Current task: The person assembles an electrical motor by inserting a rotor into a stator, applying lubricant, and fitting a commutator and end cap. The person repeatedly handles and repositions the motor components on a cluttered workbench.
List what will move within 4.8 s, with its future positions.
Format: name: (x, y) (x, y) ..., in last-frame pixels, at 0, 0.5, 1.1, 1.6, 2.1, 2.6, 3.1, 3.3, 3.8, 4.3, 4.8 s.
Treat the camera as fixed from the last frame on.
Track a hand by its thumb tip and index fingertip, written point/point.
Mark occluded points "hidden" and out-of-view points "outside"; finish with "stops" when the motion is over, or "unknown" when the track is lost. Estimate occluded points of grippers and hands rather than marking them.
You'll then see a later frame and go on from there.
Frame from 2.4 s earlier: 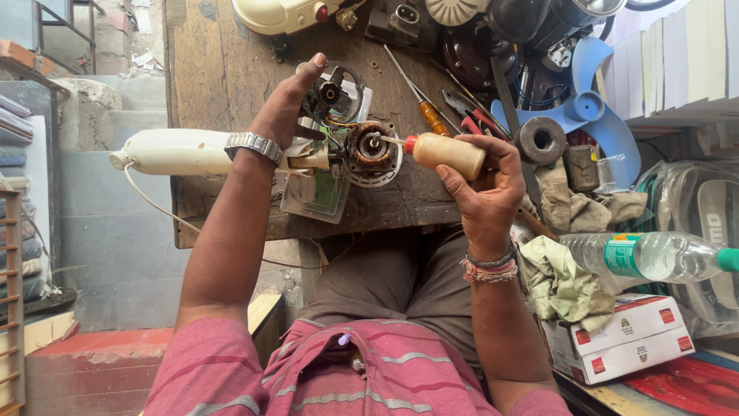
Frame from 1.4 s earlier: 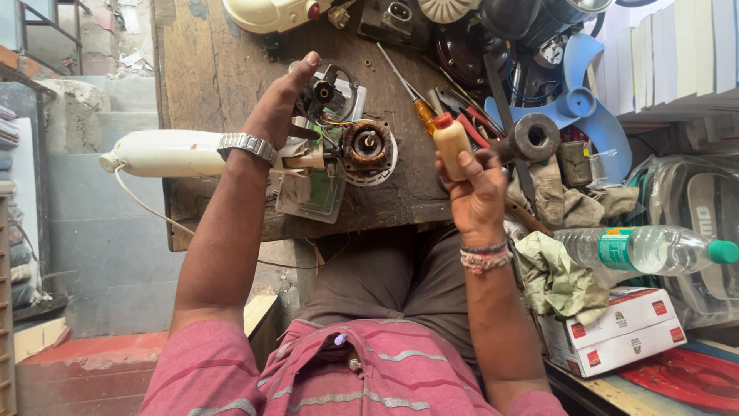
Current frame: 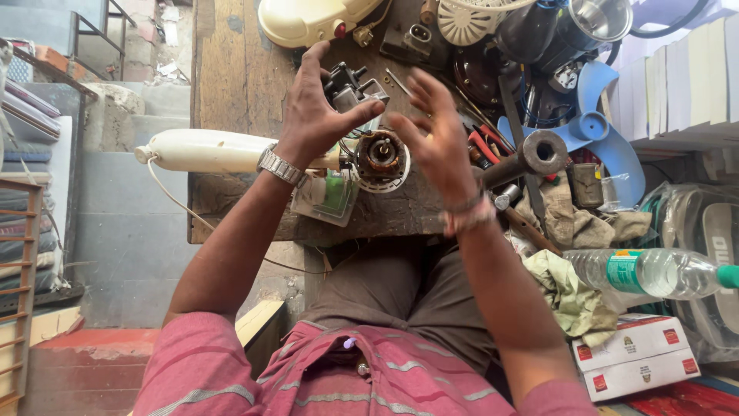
motor end cap with black gearbox: (351, 90) (357, 87) (364, 98) (360, 106) (385, 124) (388, 134) (387, 140) (387, 144) stops
left hand: (378, 110)/(323, 42) (332, 79)/(296, 42) (344, 132)/(342, 115) (339, 130)/(336, 117) (342, 125)/(348, 116) (349, 132)/(348, 125) (356, 146)/(355, 131) (350, 138)/(345, 129) (339, 133)/(337, 125) (338, 131)/(336, 122) (342, 126)/(336, 100)
right hand: (393, 123)/(421, 74) (346, 127)/(347, 46) (369, 144)/(368, 54) (356, 144)/(365, 53) (385, 166)/(405, 63) (381, 176)/(415, 82) (380, 183)/(397, 104) (377, 177)/(394, 115) (374, 181)/(393, 117) (371, 180)/(392, 115) (367, 179)/(391, 113)

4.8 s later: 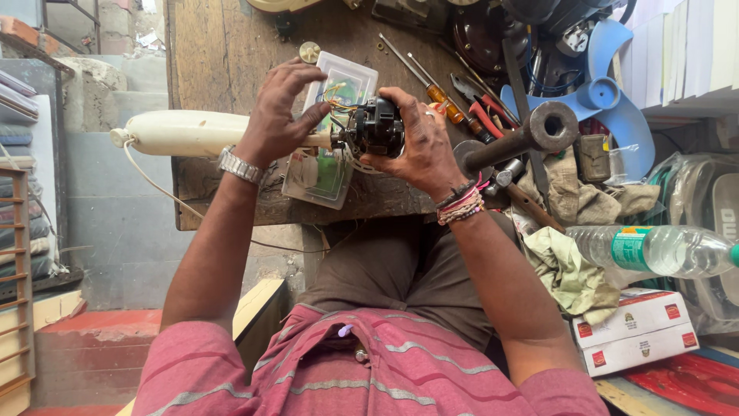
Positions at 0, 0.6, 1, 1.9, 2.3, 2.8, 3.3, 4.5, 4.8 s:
motor end cap with black gearbox: (376, 126) (377, 124) (378, 120) (382, 119) (390, 105) (395, 95) (389, 95) (394, 112) (377, 111)
cream fan arm with motor stator: (214, 134) (214, 134) (214, 134) (237, 134) (244, 131) (257, 132) (245, 137) (259, 147) (255, 149)
left hand: (333, 107)/(326, 79) (381, 154)/(388, 90) (382, 152)/(383, 91) (381, 148)/(397, 87) (387, 128)/(400, 70) (394, 102)/(401, 64) (384, 105)/(390, 64) (397, 136)/(400, 85) (386, 142)/(380, 77)
right hand: (362, 163)/(384, 91) (403, 179)/(435, 138) (405, 198)/(419, 173) (377, 165)/(381, 143) (383, 161)/(386, 149) (383, 168)/(385, 163) (377, 169)/(381, 159) (386, 146)/(384, 133) (397, 156)/(402, 134)

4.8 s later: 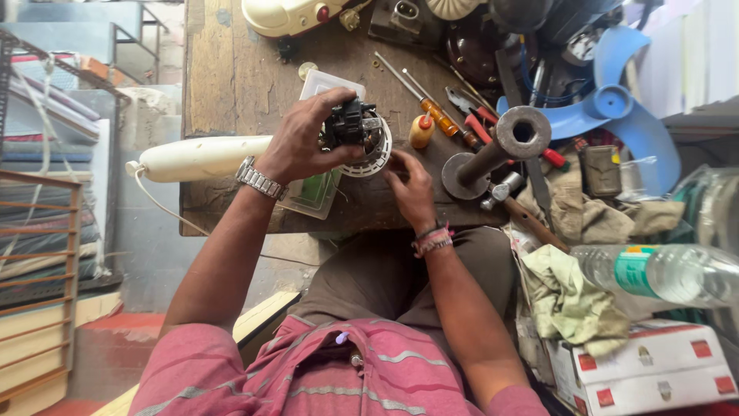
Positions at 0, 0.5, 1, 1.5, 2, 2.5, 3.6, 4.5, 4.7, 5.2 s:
motor end cap with black gearbox: (349, 125) (329, 123) (333, 132) (336, 135) (339, 134) (344, 138) (343, 141) (352, 137) (351, 135) (353, 143)
cream fan arm with motor stator: (223, 157) (156, 162) (152, 161) (162, 161) (170, 158) (179, 157) (188, 155) (191, 151) (191, 151) (197, 156)
left hand: (360, 158)/(349, 90) (347, 166)/(302, 54) (350, 172)/(313, 65) (354, 174)/(320, 72) (357, 177)/(323, 74) (342, 183)/(329, 75) (314, 129)/(315, 115) (346, 200)/(342, 156) (347, 200)/(347, 152) (348, 191)/(343, 161)
right hand: (385, 173)/(392, 151) (395, 225)/(409, 201) (393, 234)/(405, 211) (397, 235)/(408, 213) (397, 232)/(406, 213) (369, 202)/(401, 152) (335, 181)/(363, 83) (327, 175)/(367, 84) (325, 175)/(369, 85) (334, 181)/(374, 87)

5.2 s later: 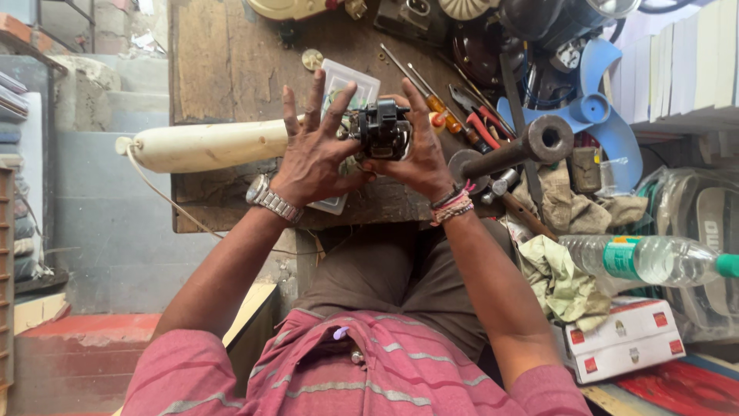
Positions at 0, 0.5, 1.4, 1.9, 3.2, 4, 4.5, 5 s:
motor end cap with black gearbox: (383, 129) (384, 121) (383, 125) (385, 119) (385, 124) (351, 85) stops
left hand: (374, 175)/(369, 147) (374, 167)/(367, 144) (361, 157)/(355, 141) (354, 105)/(355, 106) (372, 163)/(380, 73) (354, 143)/(332, 42) stops
right hand: (366, 166)/(412, 76) (364, 165)/(414, 74) (367, 164)/(413, 71) (366, 161)/(415, 67) (367, 163)/(419, 66) (379, 141)/(384, 123) (382, 122)/(389, 109) (426, 163)/(432, 159)

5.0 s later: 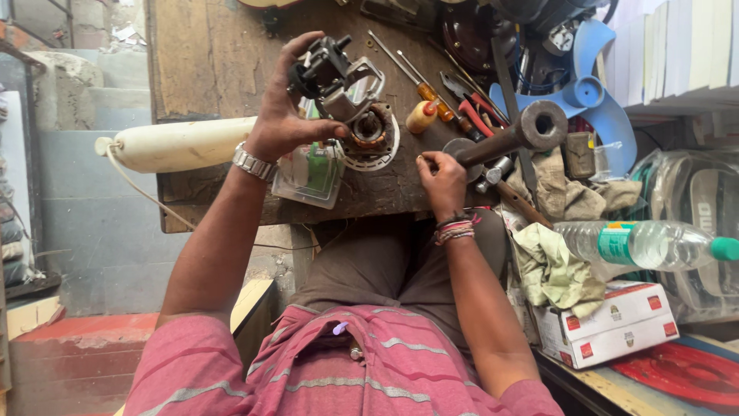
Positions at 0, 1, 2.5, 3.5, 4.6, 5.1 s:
motor end cap with black gearbox: (338, 79) (347, 96) (367, 121) (363, 119) (359, 122) (359, 124)
left hand: (341, 141)/(315, 39) (358, 152)/(324, 46) (330, 114)/(330, 101) (339, 123)/(337, 111) (327, 109)/(326, 101) (326, 111)/(326, 98)
right hand: (418, 157)/(424, 153) (413, 141)/(419, 129) (359, 156)/(370, 74) (357, 156)/(358, 82) stops

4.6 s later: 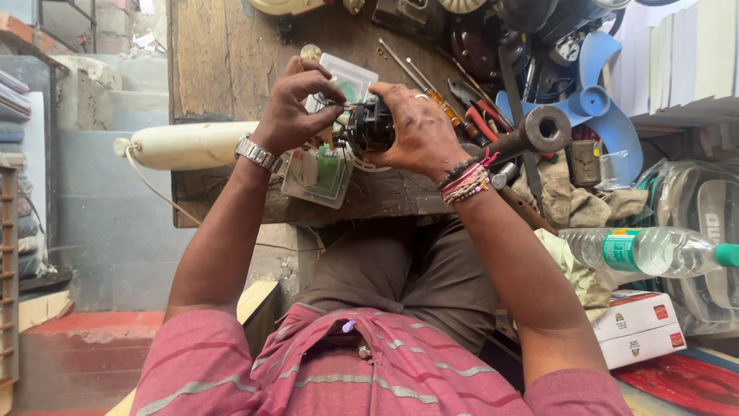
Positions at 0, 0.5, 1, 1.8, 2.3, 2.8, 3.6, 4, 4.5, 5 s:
cream fan arm with motor stator: (216, 144) (216, 144) (216, 144) (223, 144) (223, 145) (220, 146) (221, 147) (228, 143) (233, 143) (236, 143)
ball-peen hammer with wooden handle: (520, 203) (520, 203) (510, 194) (511, 199) (480, 190) (461, 148) (451, 146) (490, 215) (530, 217) (530, 217)
left hand: (340, 111)/(339, 102) (339, 112)/(339, 100) (369, 158)/(370, 83) (372, 159)/(371, 95) (369, 158)/(373, 92) (367, 158)/(373, 94) (367, 157)/(374, 94) (368, 157)/(379, 92) (379, 156)/(375, 69) (383, 150)/(386, 93)
right hand: (366, 156)/(372, 87) (368, 159)/(369, 87) (498, 200)/(511, 184) (505, 206)/(516, 185) (471, 200)/(478, 174) (445, 149)/(464, 120) (437, 153)/(453, 128) (482, 224)/(490, 204) (465, 200)/(466, 187) (373, 168)/(371, 152)

